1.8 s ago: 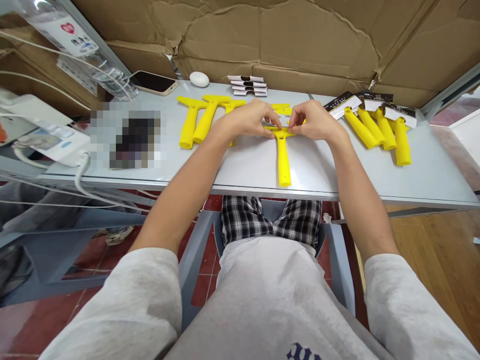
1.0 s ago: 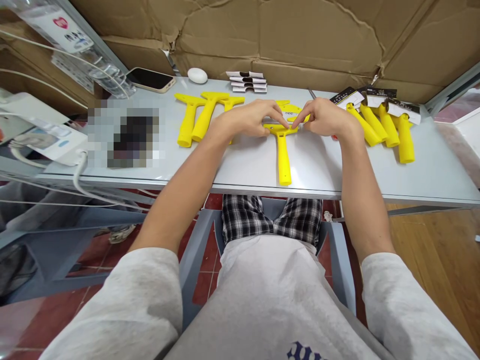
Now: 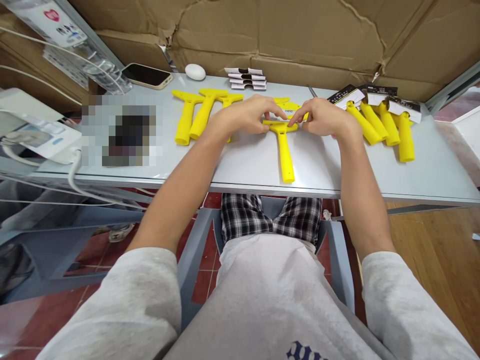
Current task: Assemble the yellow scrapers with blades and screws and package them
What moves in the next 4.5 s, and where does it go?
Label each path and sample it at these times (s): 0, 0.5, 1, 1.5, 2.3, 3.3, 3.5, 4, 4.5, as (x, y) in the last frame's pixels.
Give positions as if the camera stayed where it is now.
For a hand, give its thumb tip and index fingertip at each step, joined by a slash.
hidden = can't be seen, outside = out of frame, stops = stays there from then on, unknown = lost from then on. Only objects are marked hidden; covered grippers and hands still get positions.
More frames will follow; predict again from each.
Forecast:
yellow plastic scraper: (284, 149) (284, 146) (285, 145) (285, 145) (285, 145) (285, 154) (274, 154) (266, 147) (263, 139)
left hand: (268, 132)/(287, 121) (275, 127)/(284, 116) (265, 118)/(268, 101) (256, 117)/(255, 114) (264, 111)/(261, 111) (292, 141)/(294, 129) (284, 146)/(293, 132) (280, 145)/(291, 136) (278, 127)/(286, 116)
right hand: (296, 128)/(290, 127) (295, 124)/(293, 122) (295, 117)/(294, 114) (298, 116)/(298, 99) (283, 112)/(284, 105) (300, 93)/(294, 91) (299, 95)/(296, 92) (293, 100)/(294, 102) (291, 100)/(291, 100)

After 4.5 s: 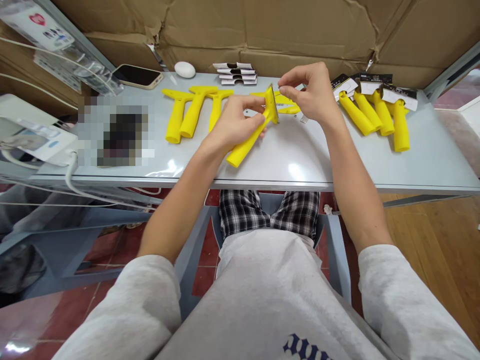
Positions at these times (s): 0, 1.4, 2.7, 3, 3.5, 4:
yellow plastic scraper: (254, 134) (264, 134) stops
red-handled screwdriver: hidden hidden (347, 46) (346, 46) (335, 61) hidden
left hand: (267, 121)/(275, 109) (272, 122)/(274, 111) (266, 118)/(266, 106) stops
right hand: (277, 92)/(278, 92) (261, 113)/(273, 103) (353, 49)/(376, 31) (373, 22)/(392, 2) (353, 42)/(375, 19) unknown

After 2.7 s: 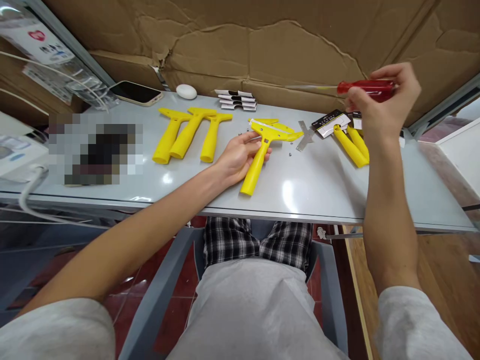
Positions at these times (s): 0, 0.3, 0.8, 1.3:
red-handled screwdriver: (341, 89) (340, 90) (331, 102) hidden
right hand: (348, 93)/(368, 81) (366, 76)/(381, 61) (348, 90)/(367, 73) unknown

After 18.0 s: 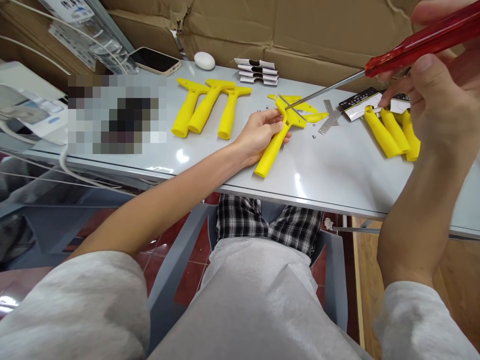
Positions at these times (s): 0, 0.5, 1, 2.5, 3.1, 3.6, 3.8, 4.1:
red-handled screwdriver: hidden hidden (382, 85) (327, 120) (329, 124) stops
left hand: (285, 124)/(289, 109) (286, 126)/(290, 119) (284, 123)/(273, 99) (263, 125)/(266, 133) (268, 161)/(274, 160) (269, 159)/(267, 134) (267, 158)/(266, 137) (268, 153)/(269, 135)

